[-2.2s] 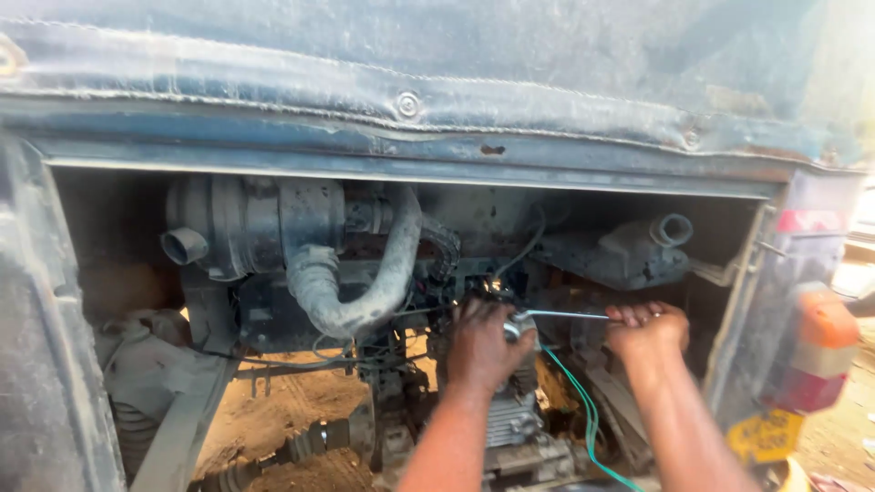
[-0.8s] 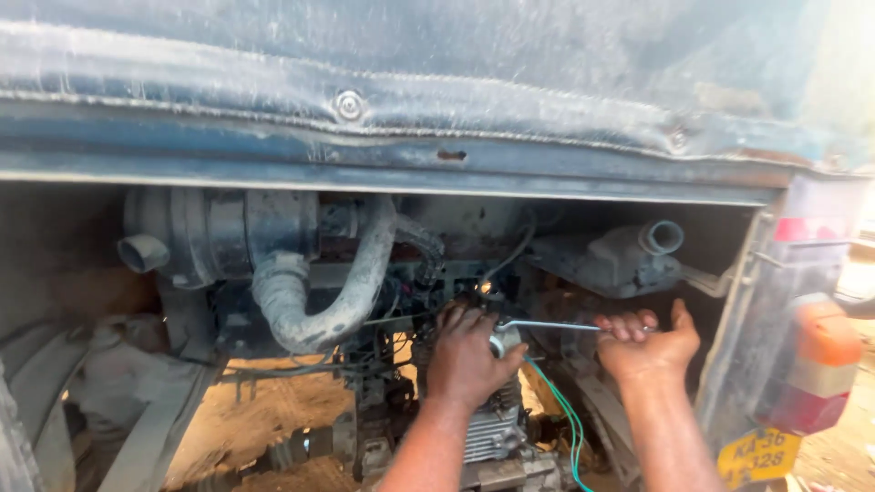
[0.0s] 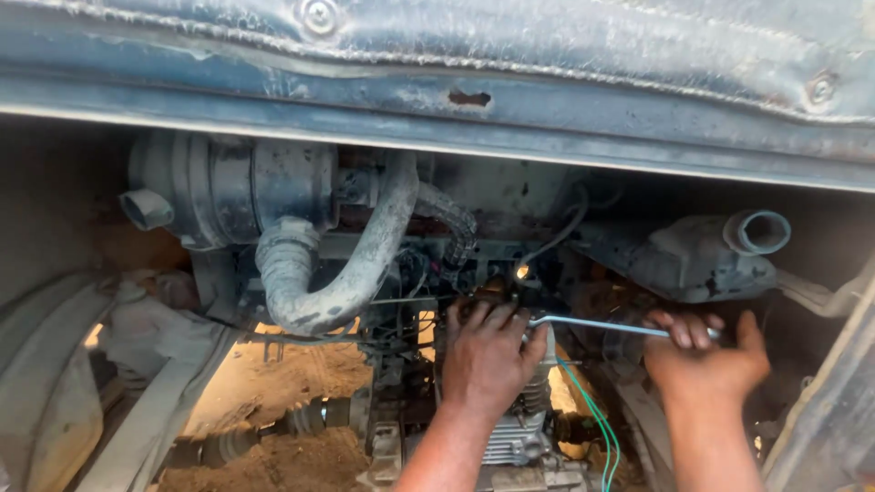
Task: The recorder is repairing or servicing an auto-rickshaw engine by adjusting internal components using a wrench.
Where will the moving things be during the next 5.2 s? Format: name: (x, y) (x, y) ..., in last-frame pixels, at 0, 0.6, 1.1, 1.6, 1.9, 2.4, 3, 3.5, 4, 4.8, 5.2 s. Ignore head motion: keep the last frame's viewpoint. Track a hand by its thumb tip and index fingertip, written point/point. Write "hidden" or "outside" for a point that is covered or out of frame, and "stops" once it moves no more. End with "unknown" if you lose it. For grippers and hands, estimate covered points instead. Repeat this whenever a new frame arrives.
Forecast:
silver offset ring wrench: (623, 328) (620, 325) (622, 338) (633, 341) (623, 324) (633, 335) (683, 376) (540, 295) (505, 280) (532, 298) (546, 318)
left hand: (546, 329)/(521, 314) (552, 341)/(523, 312) (557, 343)/(524, 308) (543, 334)/(521, 322) (544, 330)/(520, 323) (565, 353)/(531, 311) (544, 334)/(528, 313) (459, 285)/(470, 295) (464, 292)/(468, 296) (452, 329)/(472, 303) (455, 328)/(471, 300)
right hand: (747, 317)/(720, 329) (749, 326)/(718, 335) (733, 333)/(735, 364) (738, 327)/(733, 345) (716, 309)/(713, 316) (764, 327)/(739, 347) (825, 369)/(793, 392) (631, 260)/(633, 284) (553, 234)/(555, 243) (596, 263)/(606, 279) (641, 293)/(651, 322)

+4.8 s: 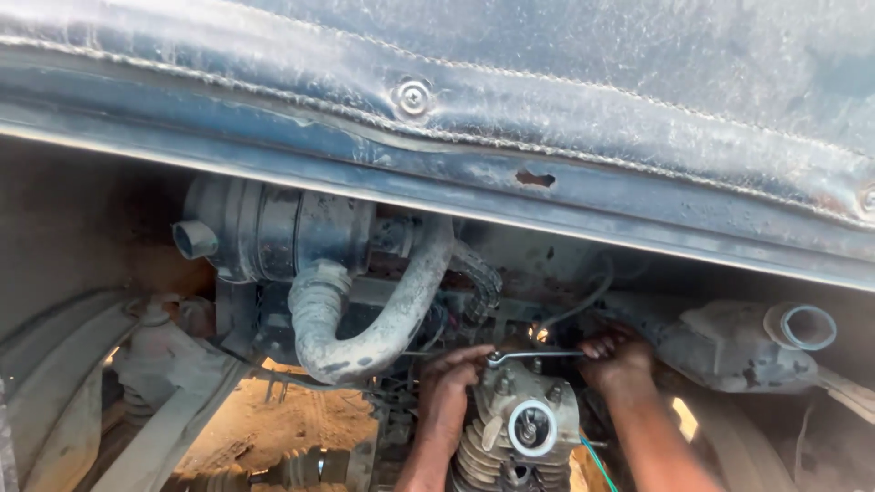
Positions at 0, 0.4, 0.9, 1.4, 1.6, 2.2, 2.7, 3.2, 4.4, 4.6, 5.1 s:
silver offset ring wrench: (550, 354) (564, 375) (578, 355) (526, 332) (533, 337) (534, 329) (536, 338) (554, 336) (543, 341) (539, 336) (594, 387)
left hand: (470, 376)/(491, 353) (474, 376)/(491, 350) (491, 355)/(490, 339) (494, 361)/(495, 346) (492, 357)/(490, 344) (478, 370)/(485, 353) (478, 372)/(482, 350) (477, 361)/(484, 342) (524, 362)/(515, 357) (518, 361)/(512, 354) (505, 362)/(506, 358)
right hand: (614, 326)/(623, 342) (660, 361)/(670, 392) (681, 335)/(682, 368) (574, 287)/(573, 301) (584, 293)/(585, 305) (591, 303)/(593, 313) (598, 311)/(601, 321) (637, 320)/(639, 346) (589, 290)/(588, 303) (592, 296)/(586, 303) (705, 382)/(697, 416)

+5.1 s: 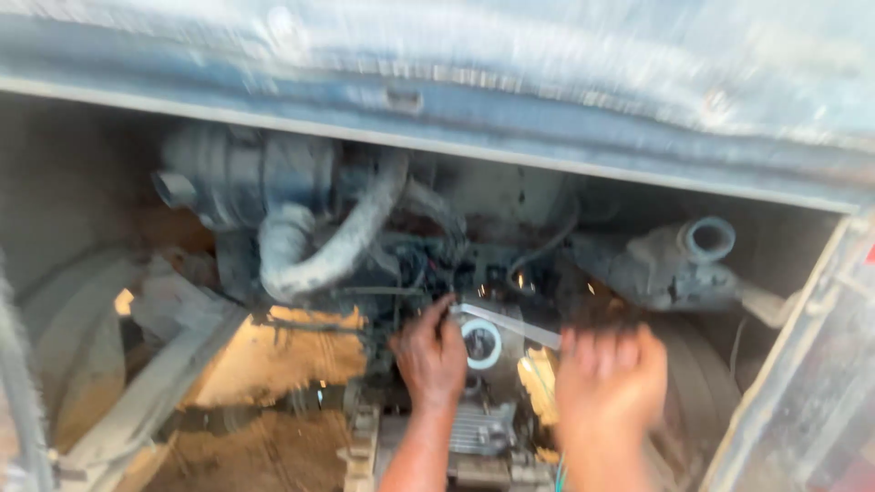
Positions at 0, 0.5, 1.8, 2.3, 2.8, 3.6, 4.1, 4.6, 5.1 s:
silver offset ring wrench: (528, 329) (538, 295) (548, 338) (488, 281) (500, 295) (536, 305) (486, 283) (489, 285) (499, 294)
left hand: (445, 308)/(451, 305) (454, 313)/(447, 294) (467, 321)/(460, 300) (458, 308)/(456, 299) (438, 313)/(445, 293) (457, 320)/(455, 304) (450, 323)/(452, 308) (430, 330)/(435, 302) (430, 333)/(437, 305)
right hand: (634, 322)/(620, 353) (646, 258)/(637, 303) (675, 340)/(662, 389) (533, 235)/(531, 243) (567, 256)/(570, 270) (649, 272)/(646, 309) (528, 232)/(519, 242) (531, 249)/(534, 258) (561, 259)/(565, 272)

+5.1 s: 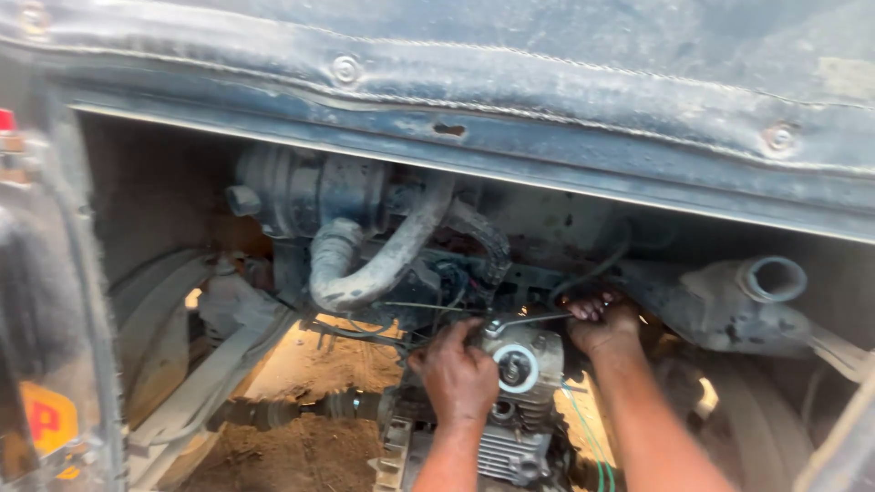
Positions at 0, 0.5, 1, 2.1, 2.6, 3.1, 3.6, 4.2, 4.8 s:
silver offset ring wrench: (541, 318) (601, 350) (633, 343) (620, 363) (602, 366) (600, 362) (552, 347) (488, 327) (499, 351)
left hand: (470, 350)/(479, 324) (487, 344)/(491, 321) (546, 316)/(550, 311) (533, 327)/(532, 335) (539, 319)/(550, 329) (534, 318)/(544, 324) (529, 307)/(542, 312) (516, 309)/(539, 311) (474, 275)/(510, 302)
right hand: (607, 288)/(611, 301) (707, 338)/(702, 360) (756, 360)/(730, 380) (735, 353)/(712, 374) (678, 387)/(698, 410) (657, 383)/(682, 391) (433, 358)/(446, 351) (443, 334)/(458, 319) (531, 342)/(549, 325)

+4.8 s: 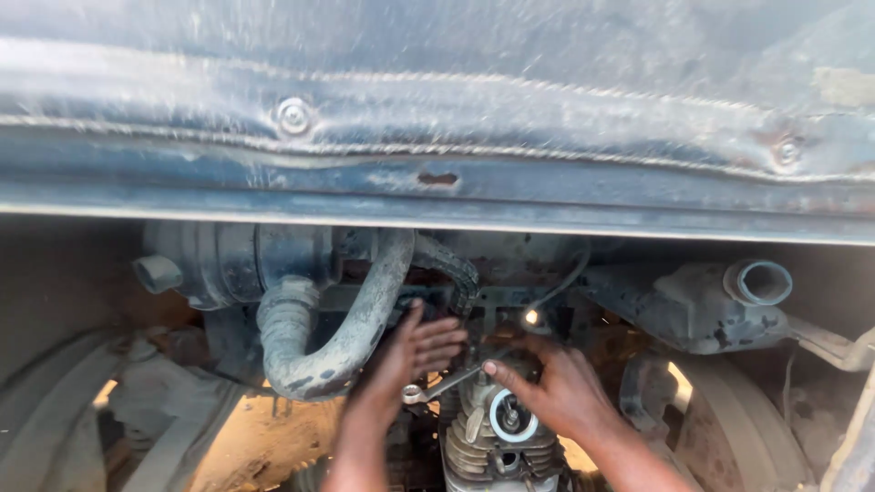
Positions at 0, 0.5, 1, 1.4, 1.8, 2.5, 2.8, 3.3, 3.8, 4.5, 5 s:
silver offset ring wrench: (454, 380) (473, 371) (491, 362) (465, 350) (460, 339) (480, 352) (497, 347) (496, 355) (469, 354) (469, 334) (465, 340)
left hand: (417, 302)/(459, 322) (452, 409)/(444, 408) (473, 377)/(470, 381) (440, 346)/(440, 350) (436, 357)/(446, 329) (475, 376)/(483, 371) (470, 363)/(508, 351) (482, 384)/(502, 371) (452, 356)/(439, 362) (427, 335)/(420, 324) (431, 343)/(424, 331)
right hand: (486, 366)/(501, 341) (521, 344)/(517, 347) (518, 339)/(516, 348) (515, 341)/(507, 342) (514, 346)/(508, 339) (524, 342)/(516, 337) (526, 343)/(519, 339) (525, 343)/(515, 343) (519, 343)/(508, 341) (535, 358)/(521, 346) (525, 346)/(517, 346)

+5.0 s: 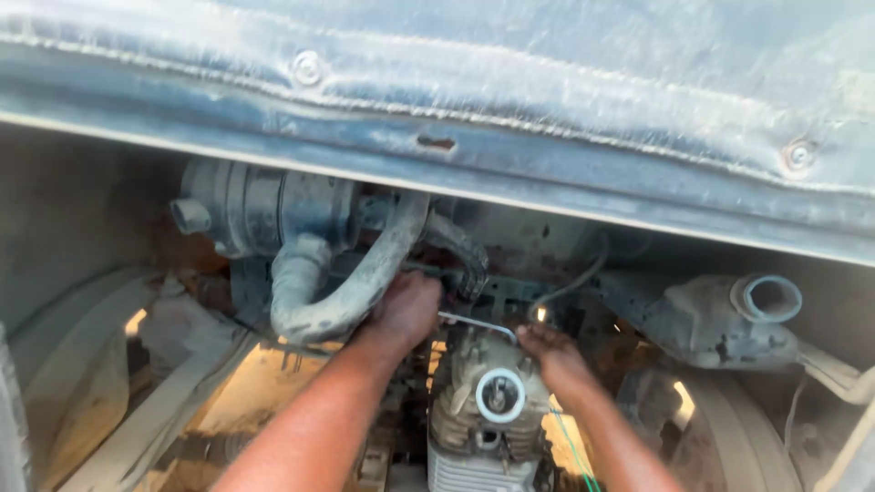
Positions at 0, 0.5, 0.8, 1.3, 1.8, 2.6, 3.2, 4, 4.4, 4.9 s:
silver offset ring wrench: (465, 320) (479, 323) (485, 331) (464, 326) (463, 319) (452, 314) (488, 331) (472, 327) stops
left hand: (432, 318)/(427, 306) (461, 331)/(451, 320) (466, 341)/(460, 346) (439, 317)/(437, 318) (431, 314)/(427, 315) (433, 308)/(427, 293) (462, 343)/(458, 340) (444, 322)/(442, 322) (443, 322)/(436, 329) (443, 325)/(442, 317)
right hand: (521, 333)/(515, 333) (527, 328)/(513, 327) (524, 332)/(511, 330) (512, 320)/(506, 333) (510, 316)/(504, 331) (501, 326)/(504, 326) (521, 331)/(510, 326) (514, 323)/(507, 333) (517, 326)/(505, 336) (522, 327)/(512, 340)

